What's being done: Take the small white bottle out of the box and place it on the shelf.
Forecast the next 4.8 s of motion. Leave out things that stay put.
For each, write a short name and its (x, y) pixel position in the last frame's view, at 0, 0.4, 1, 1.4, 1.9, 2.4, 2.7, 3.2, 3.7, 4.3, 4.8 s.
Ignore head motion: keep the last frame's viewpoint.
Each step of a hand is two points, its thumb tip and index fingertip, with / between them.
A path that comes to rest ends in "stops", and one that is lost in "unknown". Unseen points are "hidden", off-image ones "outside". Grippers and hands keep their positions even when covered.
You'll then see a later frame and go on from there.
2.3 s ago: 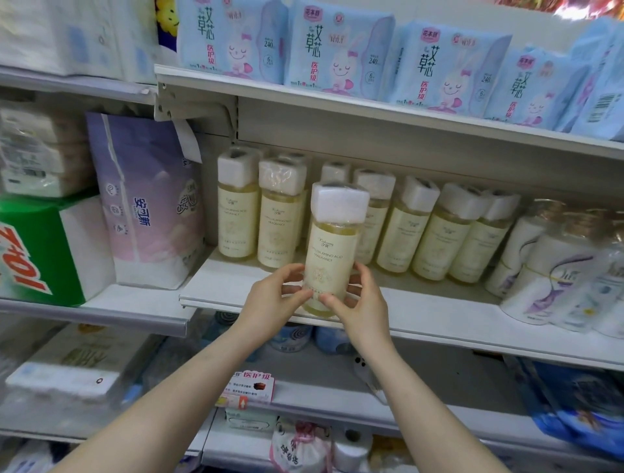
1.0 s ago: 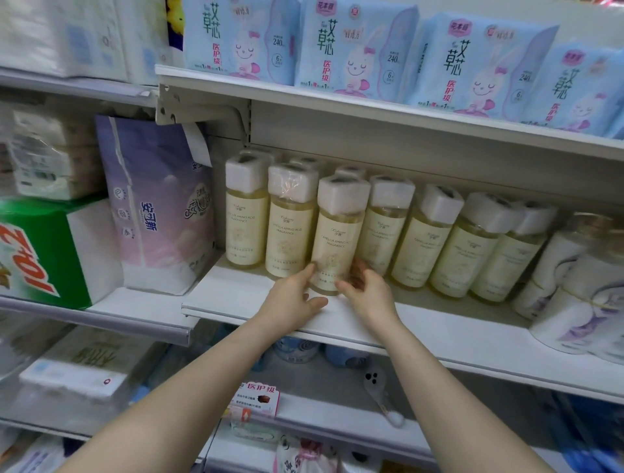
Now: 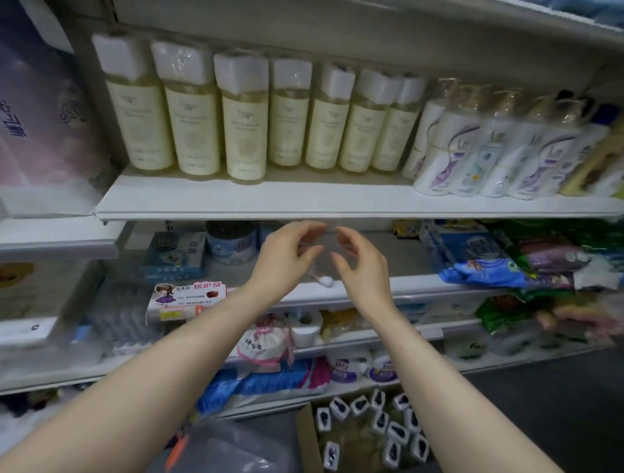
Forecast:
yellow bottle with white cap: (331, 456) (331, 456) (331, 456) (331, 456) (331, 456) (332, 455) (332, 457) (339, 453) (359, 428) (393, 397) (406, 366)
left hand: (318, 246)/(325, 226) (354, 291)/(354, 274) (380, 367)/(376, 351) (366, 413)/(360, 396) (338, 458)/(330, 439) (334, 468)/(323, 450) outside/(324, 453) outside/(329, 448) (359, 437)/(349, 418) (391, 372)/(382, 359) (406, 320)/(397, 310)
right hand: (335, 254)/(338, 228) (371, 302)/(368, 279) (399, 372)/(390, 354) (394, 414)/(383, 396) (357, 447)/(347, 430) (345, 455)/(331, 436) (342, 459)/(324, 441) (345, 453)/(340, 441) (365, 434)/(362, 414) (398, 374)/(395, 354) (400, 317)/(399, 301)

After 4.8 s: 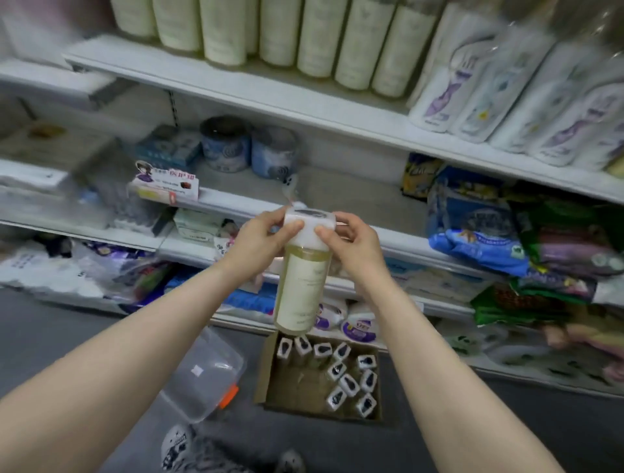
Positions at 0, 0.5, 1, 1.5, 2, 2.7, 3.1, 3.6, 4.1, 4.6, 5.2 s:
yellow bottle with white cap: (303, 273) (236, 179) (209, 85) (227, 10) (245, 8) (254, 22) (258, 19) (272, 15) (278, 15) (277, 7) (274, 11)
left hand: (305, 220)/(309, 215) (227, 99)/(241, 105) outside outside outside (236, 63)/(223, 16) (233, 56)/(229, 22) (243, 70)/(244, 32) (252, 74)/(251, 35) (253, 70)/(249, 33) (271, 105)/(282, 80)
right hand: (316, 227)/(326, 215) (253, 110)/(274, 106) outside outside outside (243, 73)/(266, 31) (245, 78)/(272, 44) (254, 68)/(280, 52) (260, 65)/(291, 50) (262, 63)/(293, 53) (293, 123)/(312, 91)

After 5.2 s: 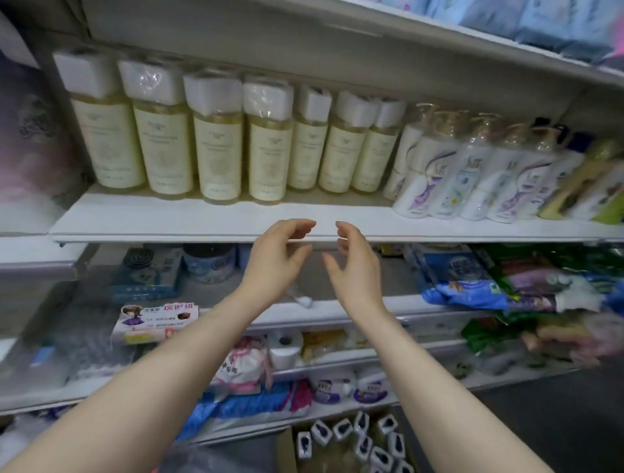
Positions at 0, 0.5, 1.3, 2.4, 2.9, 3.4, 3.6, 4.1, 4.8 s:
yellow bottle with white cap: hidden outside outside outside outside outside (375, 472) (391, 436) (437, 387)
left hand: (306, 246)/(312, 223) (372, 302)/(378, 283) (431, 387)/(429, 370) outside/(369, 464) outside outside outside/(367, 469) (384, 432)/(375, 413) (423, 352)/(402, 335)
right hand: (327, 255)/(337, 224) (391, 314)/(394, 291) (443, 401)/(436, 381) outside/(381, 458) outside/(371, 471) outside outside/(374, 460) (394, 434)/(387, 413) (440, 352)/(423, 342)

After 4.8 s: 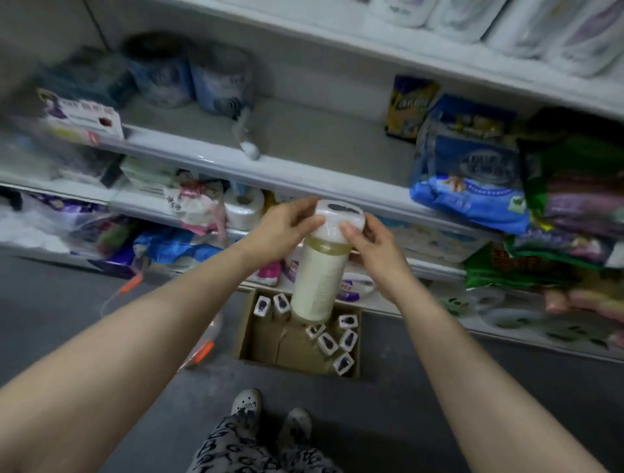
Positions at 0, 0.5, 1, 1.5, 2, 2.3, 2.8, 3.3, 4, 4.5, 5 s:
yellow bottle with white cap: (324, 262) (317, 178) (285, 12) outside outside outside outside outside outside outside outside
left hand: (324, 218)/(319, 199) (310, 58)/(307, 48) outside outside outside outside outside outside outside outside outside
right hand: (338, 220)/(337, 212) (348, 75)/(340, 80) outside outside outside outside outside outside outside outside outside

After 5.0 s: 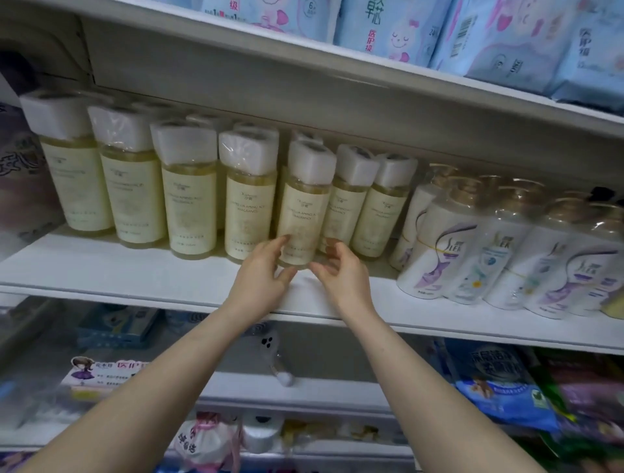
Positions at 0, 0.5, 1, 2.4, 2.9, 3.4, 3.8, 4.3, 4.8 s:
left hand: (295, 264)/(287, 231) (396, 327)/(394, 296) outside/(426, 443) outside outside outside outside outside outside/(440, 452)
right hand: (310, 264)/(323, 244) (413, 326)/(411, 299) outside/(441, 443) outside outside outside outside outside outside/(459, 443)

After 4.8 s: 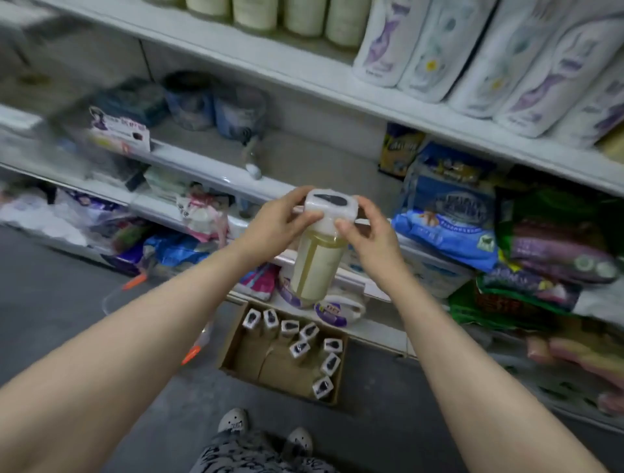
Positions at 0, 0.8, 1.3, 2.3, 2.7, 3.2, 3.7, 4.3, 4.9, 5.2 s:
yellow bottle with white cap: (320, 247) (310, 91) outside outside outside outside outside outside outside outside
left hand: (320, 212)/(320, 194) outside outside outside (258, 4)/outside (260, 13)/outside (266, 23)/outside (280, 26)/outside (288, 18)/outside (305, 31)/outside
right hand: (337, 219)/(345, 198) outside outside outside outside (272, 28)/(313, 4) (279, 21)/(311, 0) (290, 18)/(327, 0) (299, 34)/(323, 14) (326, 49)/(336, 25)

